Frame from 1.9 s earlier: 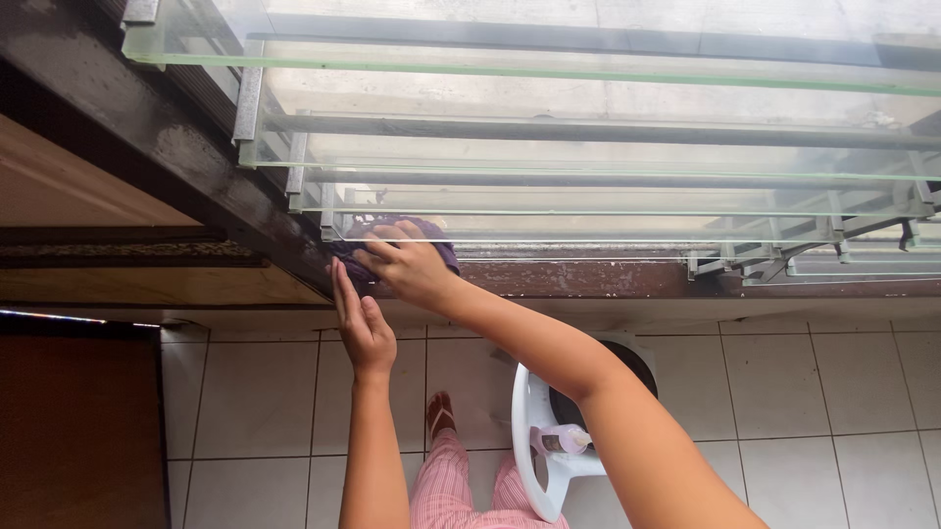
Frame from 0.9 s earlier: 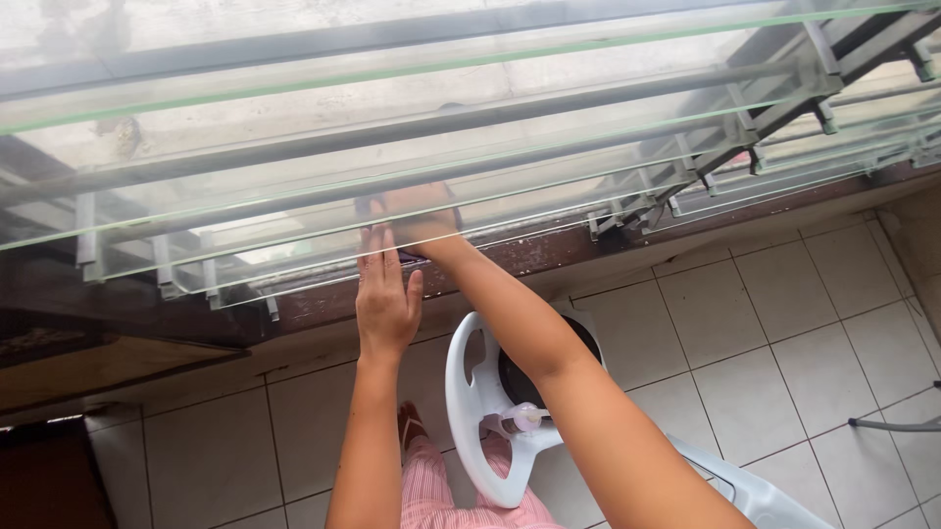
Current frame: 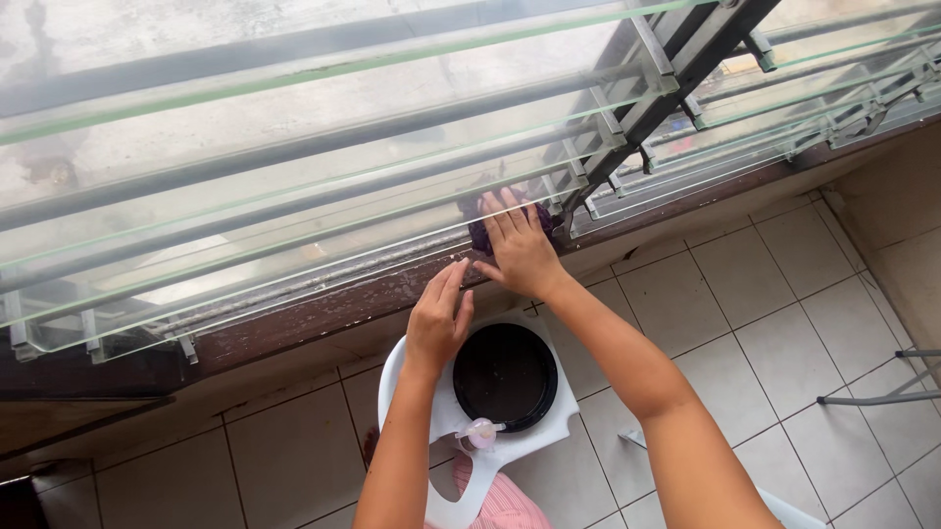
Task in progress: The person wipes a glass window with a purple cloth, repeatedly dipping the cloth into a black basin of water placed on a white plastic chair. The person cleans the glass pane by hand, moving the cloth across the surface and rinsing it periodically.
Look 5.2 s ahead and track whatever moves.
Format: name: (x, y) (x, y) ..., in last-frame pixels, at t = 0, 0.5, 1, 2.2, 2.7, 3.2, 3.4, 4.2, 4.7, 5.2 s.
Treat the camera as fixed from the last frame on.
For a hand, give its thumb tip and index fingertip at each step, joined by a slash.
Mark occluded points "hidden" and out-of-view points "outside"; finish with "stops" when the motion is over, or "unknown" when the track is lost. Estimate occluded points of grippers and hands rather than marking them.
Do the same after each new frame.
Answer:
purple cloth: (507, 223) (267, 300) (230, 315) (532, 311) (552, 281) (549, 191) (539, 177) (520, 182) (503, 200) (429, 226)
left hand: (469, 293)/(463, 258) (241, 365)/(174, 341) (239, 362)/(204, 347) (540, 354)/(532, 328) (552, 345)/(551, 327) (517, 309)/(517, 275) (512, 309)/(511, 275) (485, 305)/(488, 279) (464, 300)/(460, 264) (324, 310)/(300, 277)
right hand: (478, 262)/(485, 204) (235, 321)/(206, 290) (203, 325)/(171, 304) (554, 297)/(538, 300) (584, 286)/(563, 261) (511, 166)/(518, 155) (507, 193)/(532, 156) (492, 165)/(492, 157) (459, 183)/(461, 152) (381, 205)/(397, 170)

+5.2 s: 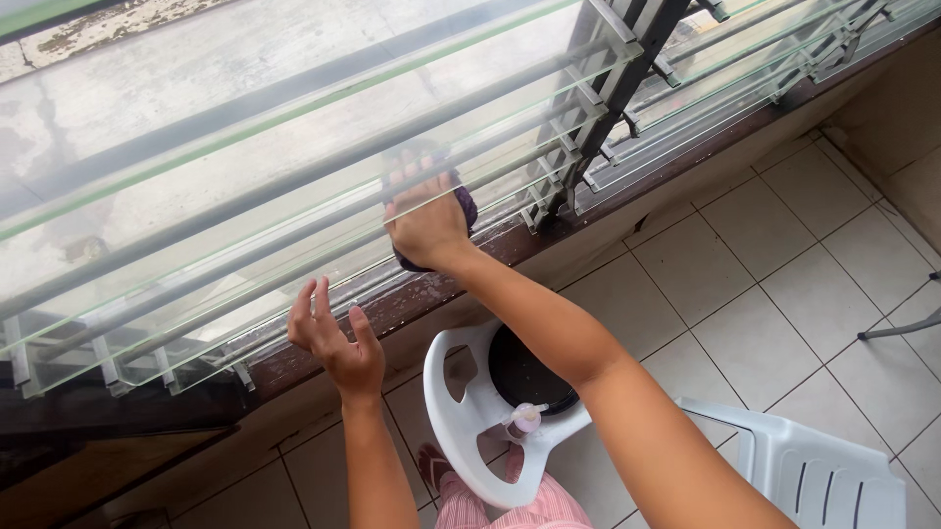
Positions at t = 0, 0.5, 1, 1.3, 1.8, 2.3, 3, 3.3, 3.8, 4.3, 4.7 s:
purple cloth: (434, 219) (243, 320) (201, 341) (185, 342) (210, 337) (418, 228) (429, 222) (278, 309) (214, 331) (218, 347) (207, 344)
left hand: (353, 308)/(327, 282) (241, 378)/(192, 365) (202, 411)/(165, 386) (199, 419)/(150, 400) (218, 401)/(165, 385) (453, 286)/(399, 255) (406, 299)/(369, 274) (287, 367)/(263, 350) (223, 404)/(187, 386) (242, 393)/(206, 384) (238, 390)/(183, 383)
right hand: (388, 207)/(396, 174) (187, 327)/(202, 316) (183, 381)/(151, 338) (140, 342)/(108, 329) (181, 373)/(137, 347) (398, 252)/(380, 231) (410, 245)/(389, 210) (267, 343)/(226, 310) (155, 339)/(159, 318) (256, 383)/(183, 362) (150, 348)/(152, 316)

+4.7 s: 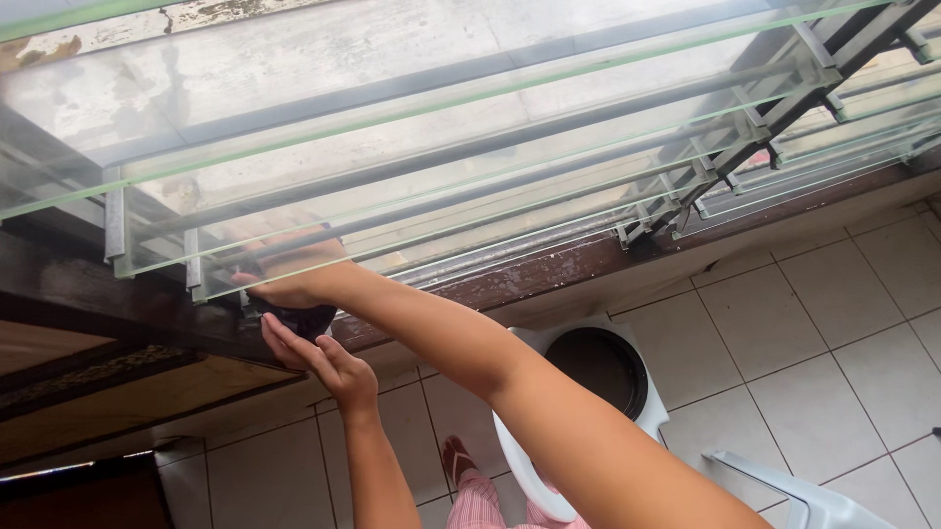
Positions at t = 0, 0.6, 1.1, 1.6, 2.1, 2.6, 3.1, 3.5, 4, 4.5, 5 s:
purple cloth: (294, 287) (498, 232) (623, 201) (421, 256) (297, 284) (444, 251) (647, 206) (636, 268) (567, 251) (524, 247) (370, 285)
left hand: (319, 337)/(270, 318) (540, 293)/(497, 256) (640, 284)/(615, 235) (441, 310)/(407, 305) (342, 342)/(307, 342) (488, 311)/(449, 282) (637, 308)/(625, 258) (607, 298)/(600, 253) (490, 294)/(472, 254) (450, 292)/(428, 257) (352, 308)/(330, 272)
right hand: (249, 277)/(252, 247) (482, 209)/(470, 179) (607, 176)/(623, 150) (381, 254)/(391, 206) (267, 325)/(249, 269) (428, 259)/(415, 235) (634, 209)/(633, 187) (670, 255)/(660, 239) (617, 235)/(599, 221) (552, 241)/(536, 221) (390, 266)/(356, 256)

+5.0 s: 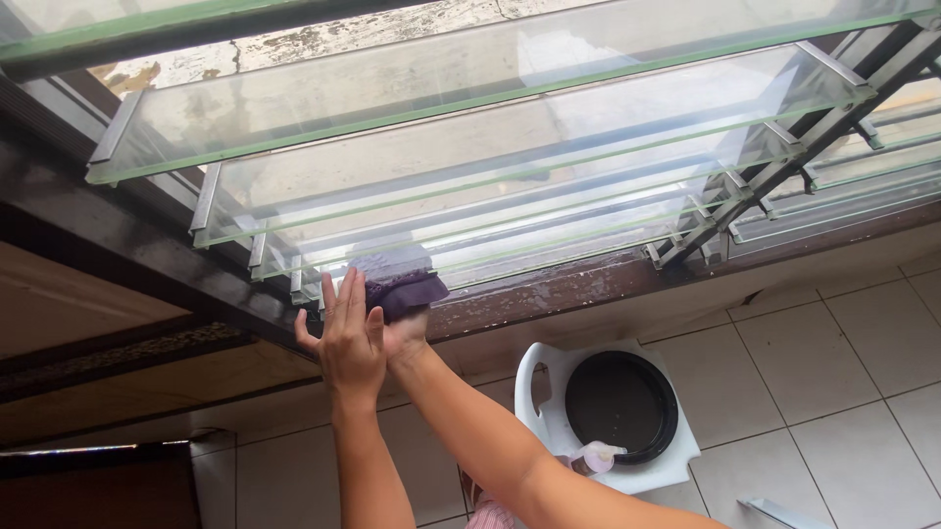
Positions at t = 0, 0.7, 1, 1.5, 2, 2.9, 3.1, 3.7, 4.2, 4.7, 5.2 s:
purple cloth: (397, 291) (512, 265) (634, 227) (696, 263) (652, 196) (335, 273) (340, 288) (603, 234) (629, 241) (370, 306) (478, 281)
left hand: (380, 305)/(362, 273) (467, 296)/(447, 262) (501, 290)/(475, 256) (530, 294)/(500, 256) (526, 300)/(500, 259) (342, 343)/(312, 314) (322, 357)/(310, 328) (519, 308)/(524, 292) (525, 317)/(528, 299) (391, 349)/(369, 330) (444, 335)/(441, 317)
right hand: (416, 274)/(385, 263) (537, 249)/(511, 237) (649, 215)/(642, 213) (684, 247)/(700, 243) (631, 198)/(623, 190) (302, 303)/(289, 248) (320, 321)/(288, 287) (594, 237)/(586, 228) (597, 251)/(629, 228) (346, 341)/(332, 304) (469, 298)/(454, 285)

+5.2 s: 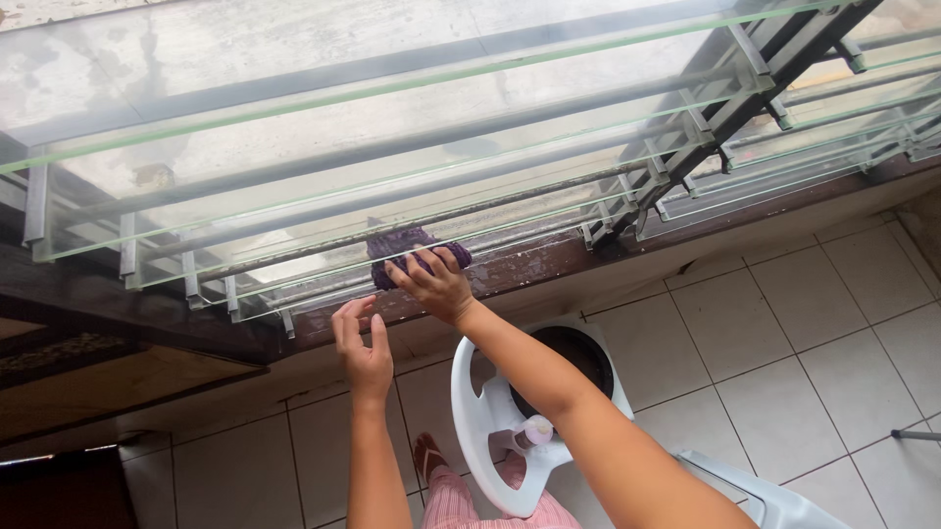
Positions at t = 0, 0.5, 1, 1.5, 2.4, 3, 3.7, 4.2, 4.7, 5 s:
purple cloth: (413, 260) (566, 225) (553, 341) (532, 320) (590, 350) (632, 148) (616, 170) (341, 214) (271, 246) (253, 256)
left hand: (377, 316)/(373, 299) (498, 326)/(497, 311) (514, 327)/(527, 335) (535, 310)/(533, 308) (557, 332)/(567, 314) (564, 286)/(572, 261) (530, 246)/(526, 206) (312, 281)/(269, 229) (221, 336)/(165, 291) (232, 334)/(178, 288)
right hand: (405, 278)/(387, 265) (564, 237)/(555, 219) (582, 332)/(570, 311) (577, 350)/(572, 366) (607, 329)/(580, 312) (602, 163)/(629, 132) (568, 140)/(580, 122) (278, 228)/(286, 167) (208, 291)/(173, 232) (178, 266)/(177, 211)

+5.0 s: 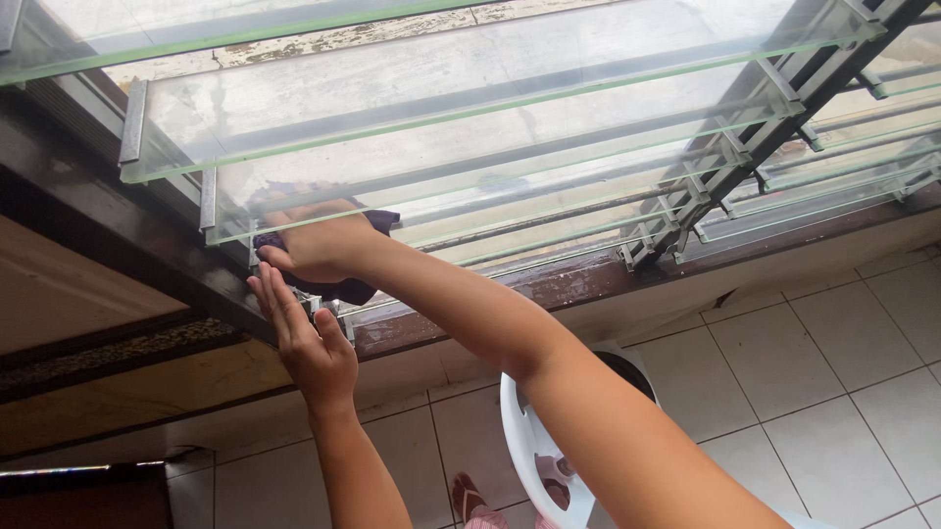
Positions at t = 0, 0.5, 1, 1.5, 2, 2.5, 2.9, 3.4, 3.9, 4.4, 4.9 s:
purple cloth: (326, 250) (481, 217) (638, 188) (643, 189) (382, 240) (336, 246) (346, 252) (366, 246) (570, 200) (644, 179) (506, 217)
left hand: (322, 308)/(273, 269) (494, 255)/(454, 209) (650, 241)/(638, 187) (590, 275)/(575, 229) (375, 294)/(345, 257) (283, 323)/(244, 294) (301, 313)/(262, 286) (377, 288)/(335, 254) (581, 238)/(556, 191) (658, 251)/(649, 202) (519, 270)/(491, 228)
right hand: (268, 254)/(266, 209) (444, 201)/(441, 159) (618, 144)/(626, 117) (621, 179)/(646, 145) (344, 269)/(332, 221) (285, 242)/(277, 222) (307, 256)/(288, 216) (321, 237)/(319, 186) (533, 171)/(537, 128) (631, 168)/(643, 135) (480, 225)/(472, 198)

